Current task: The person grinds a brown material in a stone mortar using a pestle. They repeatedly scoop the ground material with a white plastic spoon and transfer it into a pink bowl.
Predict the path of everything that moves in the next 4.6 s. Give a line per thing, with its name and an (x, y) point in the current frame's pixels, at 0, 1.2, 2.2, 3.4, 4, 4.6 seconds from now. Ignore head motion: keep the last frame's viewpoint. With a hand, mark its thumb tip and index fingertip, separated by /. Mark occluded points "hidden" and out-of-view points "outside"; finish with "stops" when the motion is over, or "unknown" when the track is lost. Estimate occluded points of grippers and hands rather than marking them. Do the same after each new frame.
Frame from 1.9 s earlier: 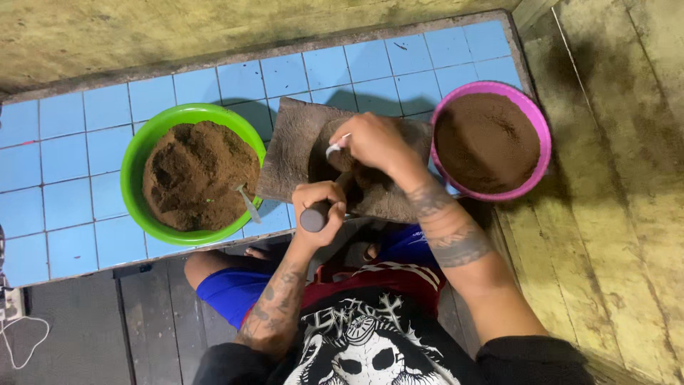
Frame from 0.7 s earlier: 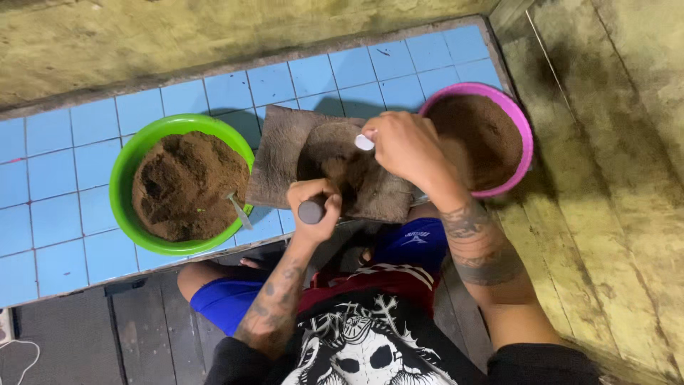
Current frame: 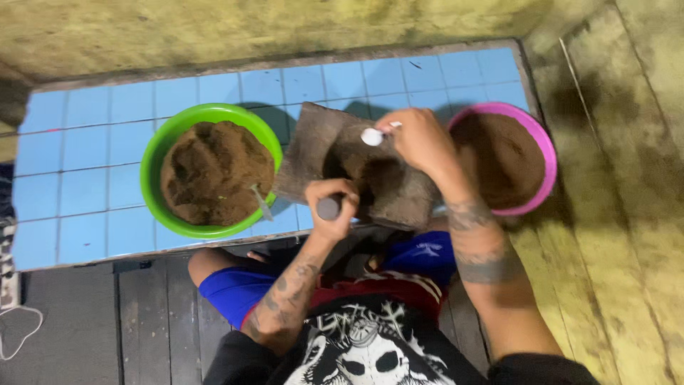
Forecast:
dark wooden pestle: (338, 196) (345, 186) (344, 204) (346, 198) (331, 197) (321, 190)
white plastic spoon: (382, 132) (376, 132) (374, 169) (368, 155) (378, 151) (393, 156)
left hand: (358, 194)/(352, 206) (359, 183)/(351, 195) (358, 216)/(344, 234) (361, 205)/(351, 219) (341, 186)/(343, 199) (308, 203)/(266, 214)
right hand: (391, 127)/(377, 128) (380, 126)/(369, 128) (388, 171)/(373, 171) (368, 146)/(363, 149) (391, 139)/(387, 139) (410, 147)/(401, 147)

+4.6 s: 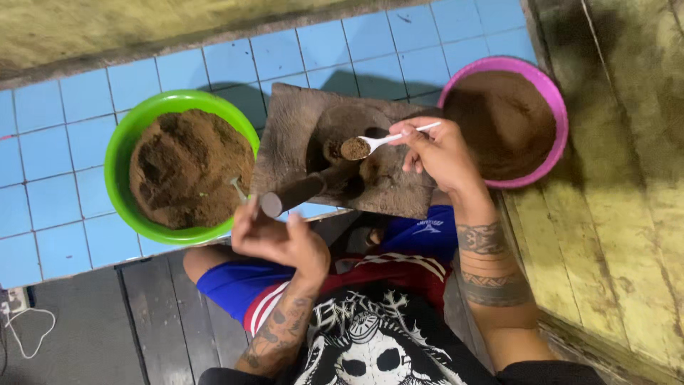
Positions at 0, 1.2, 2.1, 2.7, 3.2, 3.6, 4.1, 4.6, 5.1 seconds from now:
dark wooden pestle: (307, 187) (316, 182) (316, 182) (316, 182) (304, 192) (312, 186) (321, 216) (332, 194) (331, 198)
white plastic spoon: (385, 139) (561, 120) (545, 138) (449, 140) (391, 152) (405, 138) (402, 145) (368, 144) (371, 134)
left hand: (291, 206)/(245, 226) (478, 78)/(483, 86) (559, 153)/(549, 154) (287, 251)/(285, 259) (331, 187)/(320, 186) (310, 174)/(309, 201) (344, 235)/(320, 262) (358, 203)/(338, 226) (345, 200)/(338, 203)
right hand: (404, 128)/(393, 128) (566, 128)/(558, 120) (556, 150)/(555, 140) (470, 142)/(465, 139) (406, 144)/(403, 144) (425, 134)/(415, 136) (413, 135)/(406, 139) (374, 143)/(367, 145) (377, 135)/(369, 135)

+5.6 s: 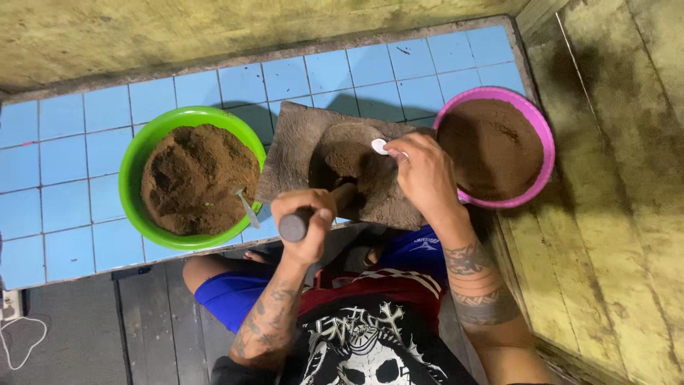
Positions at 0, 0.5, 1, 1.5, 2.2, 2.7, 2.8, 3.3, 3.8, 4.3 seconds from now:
dark wooden pestle: (321, 207) (331, 204) (323, 204) (316, 201) (310, 196) (305, 190) (300, 179) (297, 170) (304, 166) (304, 166)
white plastic spoon: (387, 149) (359, 153) (383, 152) (386, 154) (391, 154) (392, 150) (390, 151) (393, 151) (420, 157) (560, 152)
left hand: (335, 208)/(327, 228) (341, 209)/(337, 228) (331, 208)/(326, 224) (325, 192)/(322, 206) (314, 188)/(310, 206) (299, 178)/(298, 188) (285, 164)/(285, 177) (227, 174)/(230, 148) (319, 199)/(289, 191) (505, 110)/(512, 110)
right hand: (396, 152)/(385, 152) (357, 150)/(350, 156) (402, 143)/(391, 144) (405, 149)/(395, 151) (415, 151)/(403, 152) (414, 147)/(402, 148) (410, 146)/(399, 147) (414, 148)/(402, 148) (443, 157)/(429, 154) (580, 161)/(571, 155)

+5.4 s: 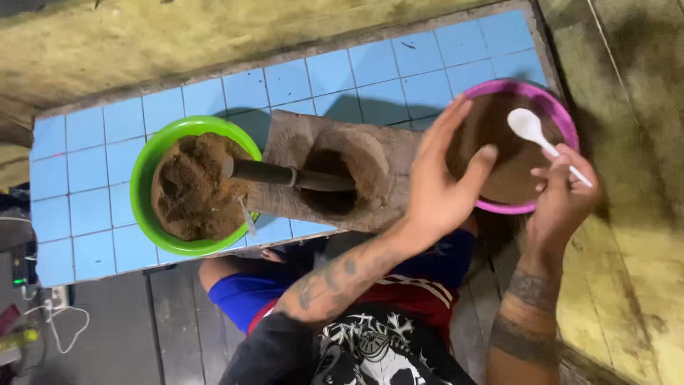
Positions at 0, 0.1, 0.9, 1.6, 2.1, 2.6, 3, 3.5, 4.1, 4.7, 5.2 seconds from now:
dark wooden pestle: (291, 176) (291, 176) (294, 195) (292, 229) (275, 255) (296, 233) (301, 231) (303, 223) (302, 215) (304, 219) (293, 221)
white plastic spoon: (545, 143) (514, 145) (377, 174) (375, 183) (329, 164) (334, 177) (348, 182) (350, 184) (347, 145) (360, 155) (354, 166)
left hand: (489, 152)/(468, 104) (414, 170)/(406, 130) (287, 171)/(292, 197) (303, 217)/(300, 246) (290, 295)/(277, 308) (314, 247)/(299, 271) (315, 237)/(299, 263) (322, 226)/(305, 246) (313, 216)/(312, 228) (315, 226)/(306, 246) (301, 238)/(296, 257)
right hand: (561, 159)/(562, 147) (526, 155)/(530, 149) (384, 172)/(381, 173) (381, 182)/(376, 182) (322, 152)/(333, 164) (326, 175)/(331, 178) (342, 175)/(347, 181) (353, 172)/(351, 177) (337, 136)/(346, 135) (361, 149)/(356, 148) (360, 172)/(358, 168)

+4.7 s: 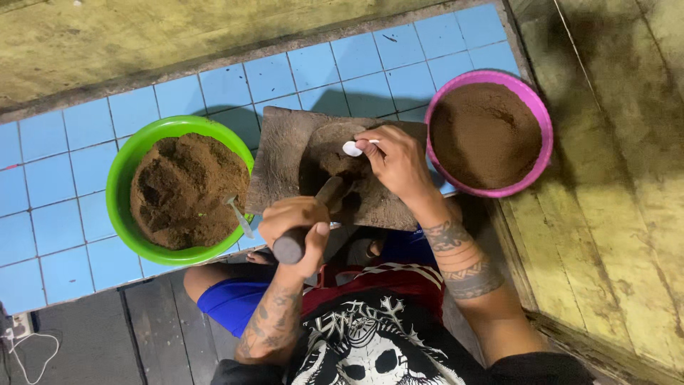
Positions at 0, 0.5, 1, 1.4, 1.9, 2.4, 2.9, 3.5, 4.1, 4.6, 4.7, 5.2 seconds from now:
dark wooden pestle: (315, 212) (308, 214) (309, 222) (310, 231) (322, 208) (288, 178) (284, 183) (295, 178) (310, 198) (304, 207) (299, 213) (310, 201)
white plastic spoon: (359, 145) (350, 158) (353, 164) (344, 158) (354, 144) (347, 195) (364, 166) (343, 184) (358, 147) (351, 154) (345, 151) (362, 154)
left hand: (330, 217)/(319, 239) (320, 231)/(313, 251) (337, 219)/(323, 245) (342, 234)/(328, 260) (334, 195)/(321, 212) (278, 147)/(285, 170) (272, 157)/(280, 181) (305, 148)/(297, 175) (309, 189)/(315, 215) (294, 200)/(300, 229) (262, 236)/(298, 244) (313, 183)/(308, 218)
right hand: (360, 140)/(354, 139) (357, 163)/(354, 159) (356, 156)/(349, 155) (354, 164)/(344, 164) (354, 139)/(352, 138) (349, 196)/(347, 203) (363, 164)/(366, 164) (341, 185)/(347, 181) (359, 147)/(352, 146) (371, 159)/(352, 160) (364, 162)/(344, 157) (374, 162)/(364, 163)

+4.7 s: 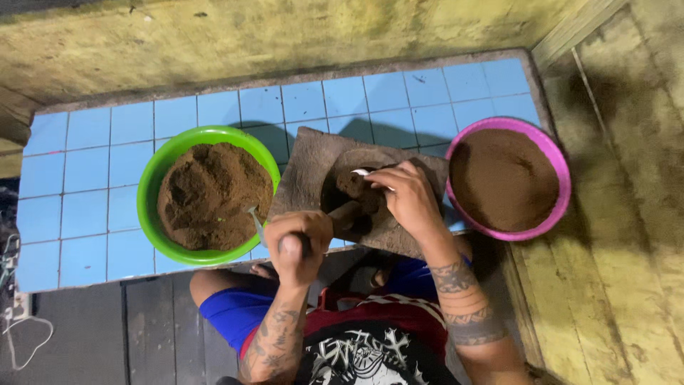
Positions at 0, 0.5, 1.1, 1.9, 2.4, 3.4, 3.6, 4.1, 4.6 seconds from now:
dark wooden pestle: (325, 226) (333, 218) (349, 222) (330, 224) (326, 217) (356, 221) (356, 231) (357, 230) (343, 242)
white plastic spoon: (369, 175) (383, 180) (362, 188) (392, 171) (399, 180) (381, 172) (365, 184) (352, 170) (394, 184)
left hand: (290, 242)/(318, 255) (338, 200)/(328, 234) (356, 219)/(342, 247) (333, 216)/(322, 247) (336, 199)/(321, 227) (377, 234)/(357, 253) (381, 251)/(362, 271) (377, 245)/(359, 263) (360, 251)/(344, 276)
right hand: (385, 188)/(367, 181) (394, 189)/(384, 189) (379, 197)/(368, 194) (405, 172)/(395, 175) (406, 168)/(400, 180) (385, 172)/(380, 175) (377, 187)/(363, 191) (364, 167)/(349, 175) (412, 189)/(395, 194)

